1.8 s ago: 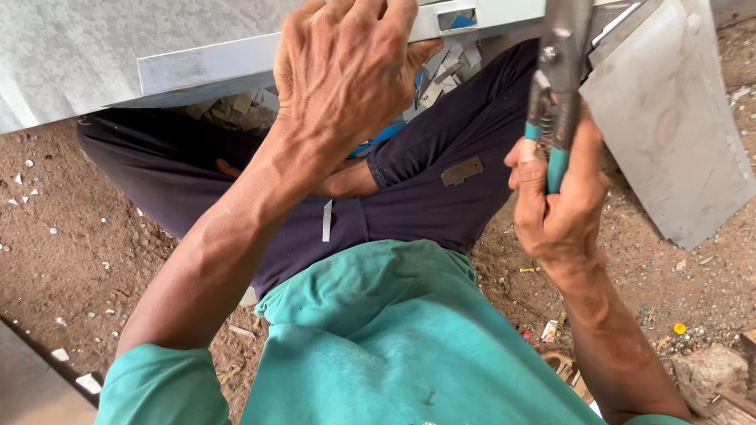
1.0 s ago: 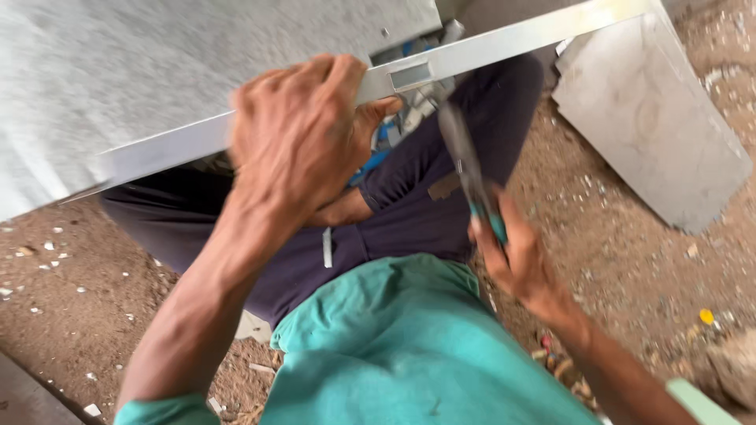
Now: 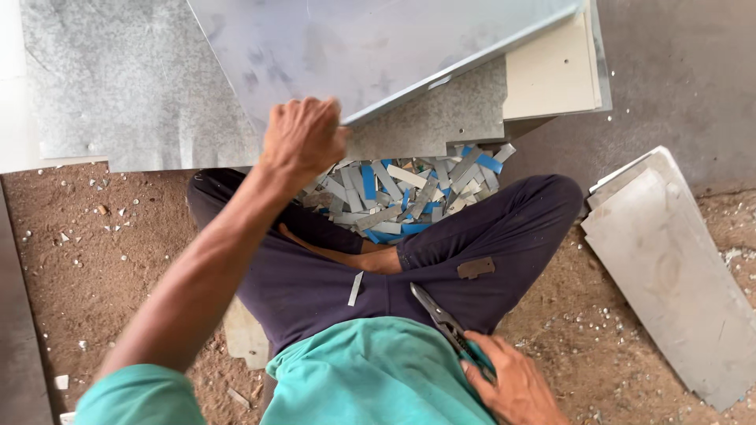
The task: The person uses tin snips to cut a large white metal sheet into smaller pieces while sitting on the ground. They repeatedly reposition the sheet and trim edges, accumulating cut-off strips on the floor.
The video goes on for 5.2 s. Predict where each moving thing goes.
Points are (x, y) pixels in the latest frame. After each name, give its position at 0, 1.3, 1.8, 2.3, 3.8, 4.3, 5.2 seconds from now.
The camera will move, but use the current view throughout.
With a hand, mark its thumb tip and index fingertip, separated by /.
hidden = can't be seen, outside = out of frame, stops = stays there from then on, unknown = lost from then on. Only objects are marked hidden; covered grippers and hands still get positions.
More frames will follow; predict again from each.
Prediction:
tin snips with teal handles: (450, 329) (446, 327) (433, 332) (435, 324) (432, 338) stops
mottled galvanized sheet: (177, 100) (177, 100) (177, 100) (177, 100) (329, 117) outside hidden
left hand: (327, 126)/(318, 134) (343, 6)/(333, 3) (365, 198)/(373, 201) (240, 155)/(260, 177) (302, 280)/(323, 300) (206, 0)/(237, 28) (317, 204)/(323, 193)
right hand: (465, 363)/(468, 328) (478, 288)/(485, 264) (461, 385)/(472, 351) (458, 376)/(468, 352) (458, 265)/(456, 272) (391, 99)/(380, 91) (527, 154)/(556, 129)

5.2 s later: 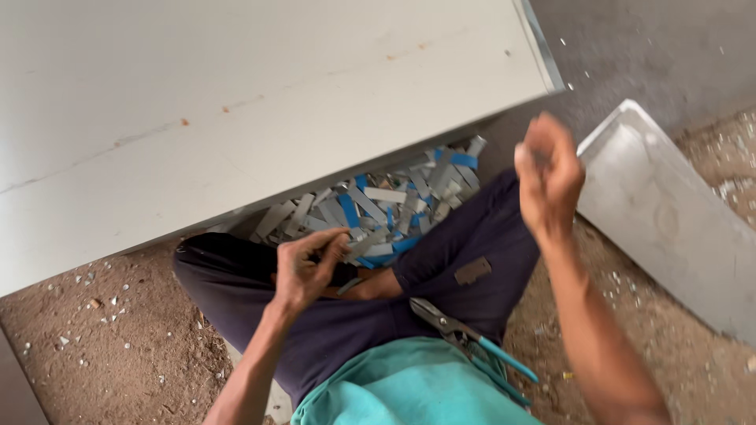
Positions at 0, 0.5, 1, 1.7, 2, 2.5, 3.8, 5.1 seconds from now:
tin snips with teal handles: (461, 334) (461, 334) (461, 334) (461, 334) (461, 334) (461, 334) (461, 334) (485, 326)
large white metal sheet: (260, 100) (260, 100) (260, 100) (260, 100) (260, 100) (366, 196) (396, 193) (365, 221)
small brown metal template: (472, 272) (472, 272) (472, 272) (497, 276) (503, 261) (543, 218) (551, 211) (506, 238)
left hand: (343, 241)/(346, 229) (353, 236)/(357, 223) (367, 290)/(363, 259) (387, 265)/(397, 238) (412, 253)/(419, 238) (446, 204)/(489, 172) (433, 258)/(478, 174) (431, 217)/(433, 214)
right hand: (521, 150)/(539, 123) (520, 82)/(536, 87) (546, 144)/(561, 148) (486, 275)/(489, 267) (499, 268)/(498, 257) (545, 219)/(547, 208) (555, 206)/(534, 195) (513, 361)/(518, 333)

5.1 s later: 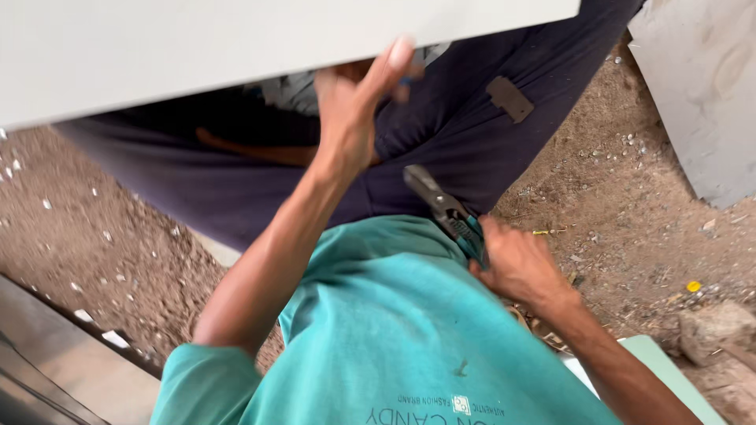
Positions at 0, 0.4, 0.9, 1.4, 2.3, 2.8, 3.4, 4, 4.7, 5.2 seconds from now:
tin snips with teal handles: (451, 216) (465, 223) (423, 237) (463, 250) (506, 179) (434, 168) (399, 166) (454, 128) (428, 154) (435, 164)
large white metal sheet: (236, 41) (205, 103) (129, 128) (129, 128) (129, 128) (136, 182) (120, 202) (168, 143) (281, 29) (273, 11)
left hand: (400, 54)/(407, 50) (260, 110)/(265, 106) (376, 196)/(408, 208) (430, 222)/(430, 246) (351, 204)/(372, 199) (268, 201)/(277, 189) (296, 210)/(290, 193) (293, 176)/(303, 166) (378, 86)/(390, 89) (388, 96)/(390, 88)
right hand: (474, 266)/(489, 234) (491, 271)/(490, 250) (434, 311)/(448, 305) (459, 231)/(455, 207) (465, 223)/(455, 216) (481, 225)/(436, 191) (438, 207)/(413, 191) (495, 179)/(485, 168) (416, 223)/(395, 177) (419, 216)/(408, 200)

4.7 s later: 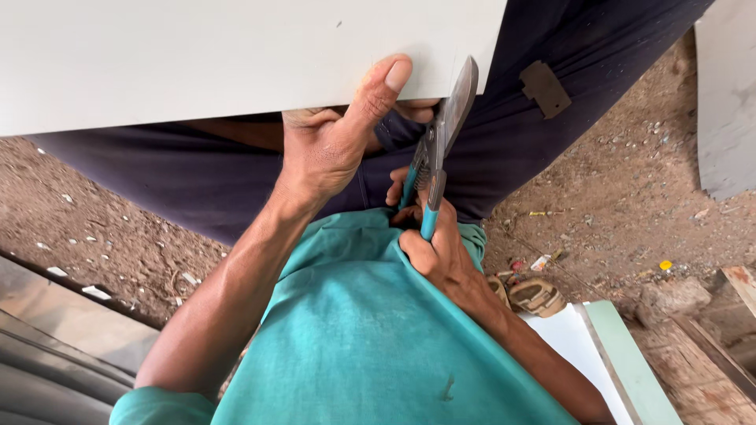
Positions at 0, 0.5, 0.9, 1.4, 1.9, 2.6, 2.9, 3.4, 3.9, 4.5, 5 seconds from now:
tin snips with teal handles: (437, 153) (442, 164) (441, 170) (436, 172) (500, 138) (562, 155) (557, 114) (595, 102) (533, 173) (561, 82) (555, 53)
large white metal sheet: (248, 57) (230, 33) (149, 52) (36, 66) (62, 105) outside outside outside (402, 65) (265, 83) (275, 87)
left hand: (394, 81)/(408, 81) (405, 98)/(409, 84) (399, 121)/(401, 124) (383, 134)/(390, 143) (406, 115)/(417, 87) (414, 95)/(419, 69) (546, 1)/outside (646, 19)/outside (476, 73)/(472, 70) (415, 93)/(400, 71) (406, 90)/(387, 63)
right hand: (412, 242)/(394, 180) (416, 230)/(405, 207) (406, 220)/(396, 207) (396, 209)/(389, 188) (491, 201)/(488, 205) (515, 208)/(507, 202) (506, 200)/(488, 146) (532, 175)/(522, 166) (531, 224)/(516, 217) (610, 147)/(576, 112) (622, 94)/(605, 85)

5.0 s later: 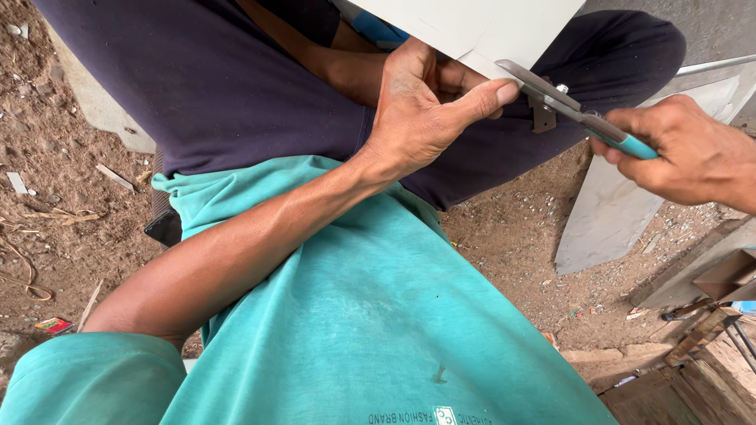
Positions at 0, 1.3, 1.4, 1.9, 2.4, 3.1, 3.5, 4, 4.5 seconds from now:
tin snips with teal handles: (579, 112) (471, 135) (472, 135) (479, 168) (488, 119) (482, 115) (488, 110) (480, 183) (516, 179)
large white metal sheet: (484, 24) outside outside outside outside outside outside outside outside
left hand: (504, 90)/(486, 56) (528, 39)/(534, 37) (523, 45)/(527, 45) outside outside outside (545, 13)/outside (595, 42)/(579, 17) outside
right hand: (622, 164)/(604, 153) (425, 211)/(418, 185) (427, 209)/(419, 188) (451, 226)/(442, 215) (495, 205)/(475, 174) (417, 205)/(410, 150) (419, 174)/(420, 165) (457, 226)/(457, 217) (480, 223)/(479, 217)

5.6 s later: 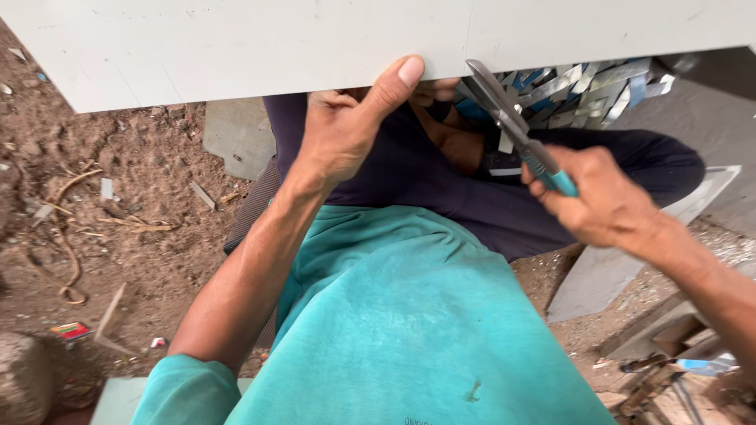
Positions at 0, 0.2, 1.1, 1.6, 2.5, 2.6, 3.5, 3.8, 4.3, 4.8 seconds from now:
tin snips with teal handles: (520, 132) (556, 138) (584, 120) (504, 255) stops
large white metal sheet: (331, 41) (334, 29) (300, 0) outside outside outside (515, 28) (509, 33) (524, 59) (522, 37)
thin metal strip: (506, 172) (506, 172) (506, 172) (506, 172) (546, 157) (563, 164) (750, 237) hidden hidden hidden
left hand: (411, 75)/(422, 68) (447, 63)/(454, 65) (501, 33)/(488, 24) (387, 100)/(339, 29) (307, 69)/(290, 82) (351, 70)/(338, 81) (560, 99)/(530, 121) (562, 103)/(539, 118) (560, 106)/(543, 125) (551, 114)/(533, 113)
right hand: (545, 193)/(534, 181) (589, 202)/(575, 196) (576, 195)/(595, 178) (532, 192)/(543, 172) (475, 143)/(481, 123) (560, 126)/(590, 109) (632, 143)/(619, 141) (635, 179)/(621, 166) unknown

